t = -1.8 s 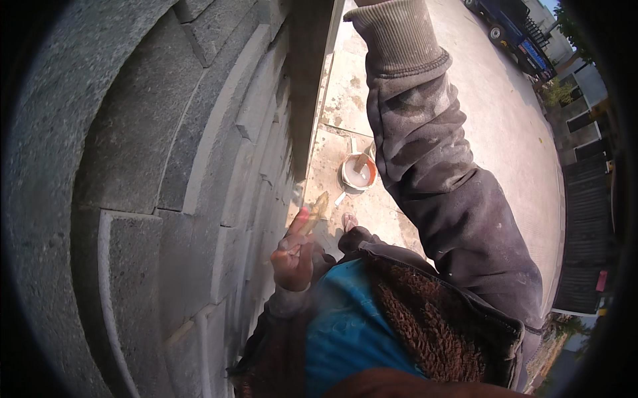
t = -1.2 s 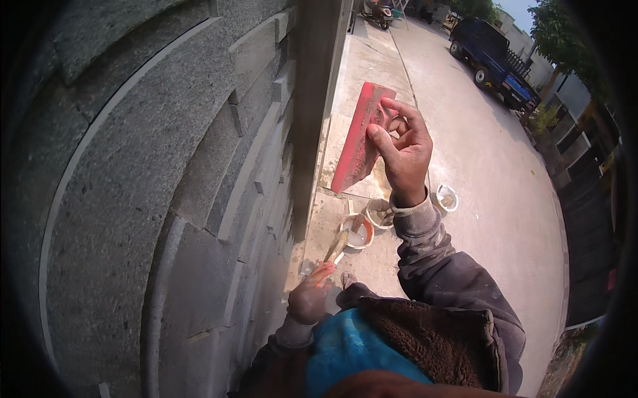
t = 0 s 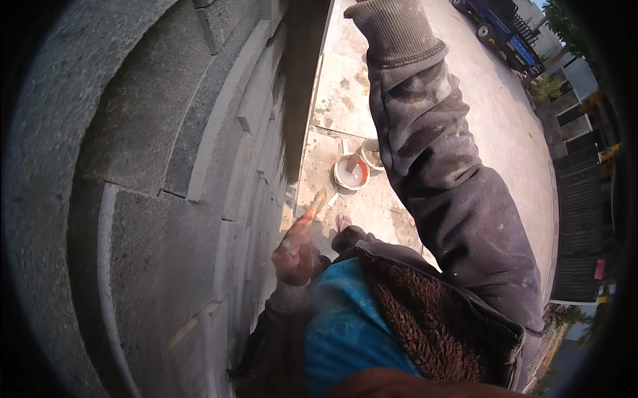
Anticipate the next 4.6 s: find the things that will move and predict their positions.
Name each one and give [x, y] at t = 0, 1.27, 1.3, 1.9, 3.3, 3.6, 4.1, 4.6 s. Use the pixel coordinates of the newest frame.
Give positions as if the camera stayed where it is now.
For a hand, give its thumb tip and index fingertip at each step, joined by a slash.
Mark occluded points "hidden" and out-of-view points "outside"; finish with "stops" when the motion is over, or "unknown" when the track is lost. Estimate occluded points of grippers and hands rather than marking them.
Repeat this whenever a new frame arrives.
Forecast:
red plastering float: hidden [320, 105] [320, 118] outside hidden [331, 41] hidden [362, 136]
small paintbrush: [315, 206] [321, 192] [320, 190] [317, 190] [307, 202] [314, 205] [312, 205] [314, 189]
left hand: [308, 237]/[304, 235] [315, 231]/[312, 231] [314, 229]/[310, 229] [311, 216]/[305, 217] [302, 214]/[298, 213] [302, 212]/[298, 209] [303, 211]/[299, 206] [314, 198]/[309, 196]

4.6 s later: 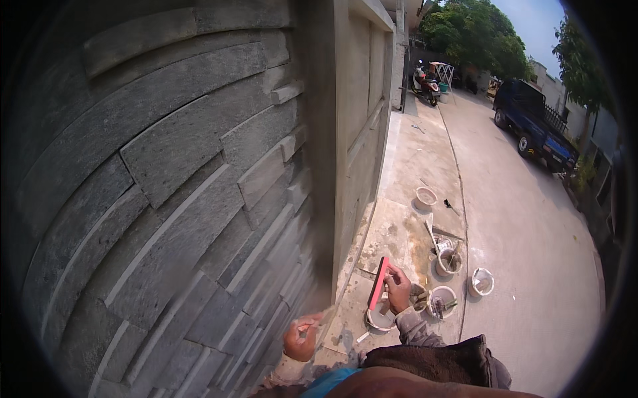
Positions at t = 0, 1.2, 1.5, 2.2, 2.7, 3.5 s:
red plastering float: [379, 283] [336, 15] [334, 13] [363, 72] hidden hidden
small paintbrush: [321, 316] hidden hidden [334, 329] [340, 328] [323, 338]
left hand: [319, 323]/[315, 320] [335, 334]/[330, 330] [332, 334]/[326, 330] [326, 335]/[323, 333] [329, 340]/[327, 336] [326, 340]/[329, 336]
right hand: [384, 276]/[385, 265] [363, 2]/outside outside [344, 88]/[330, 71] [356, 29]/[347, 17] unknown

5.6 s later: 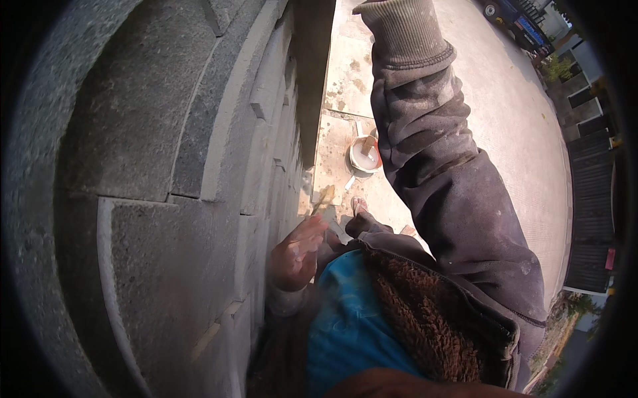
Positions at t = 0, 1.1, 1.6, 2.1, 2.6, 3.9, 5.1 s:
red plastering float: hidden outside [332, 93] [353, 97] [374, 102] hidden outside
small paintbrush: [323, 203] [333, 195] [328, 200] [330, 194] [374, 140] [398, 194] [393, 200]
left hand: [317, 242]/[316, 239] [333, 235]/[328, 232] [317, 228]/[314, 230] [326, 208]/[323, 209] [376, 137]/[358, 135] [396, 220]/[388, 217] [381, 216]/[373, 213]

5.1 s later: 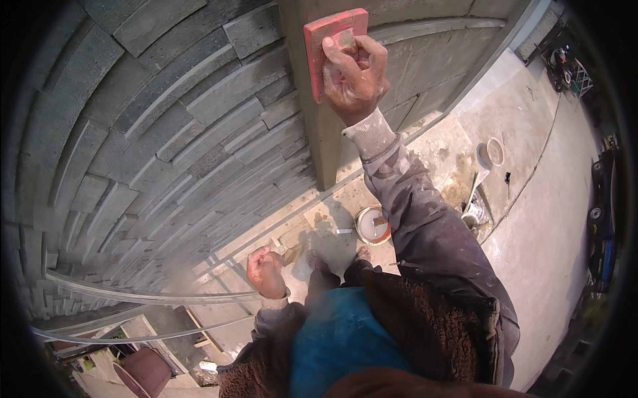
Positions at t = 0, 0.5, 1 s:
red plastering float: [335, 52] [308, 11] hidden
right hand: [330, 52]/[326, 40] [319, 1]/outside outside

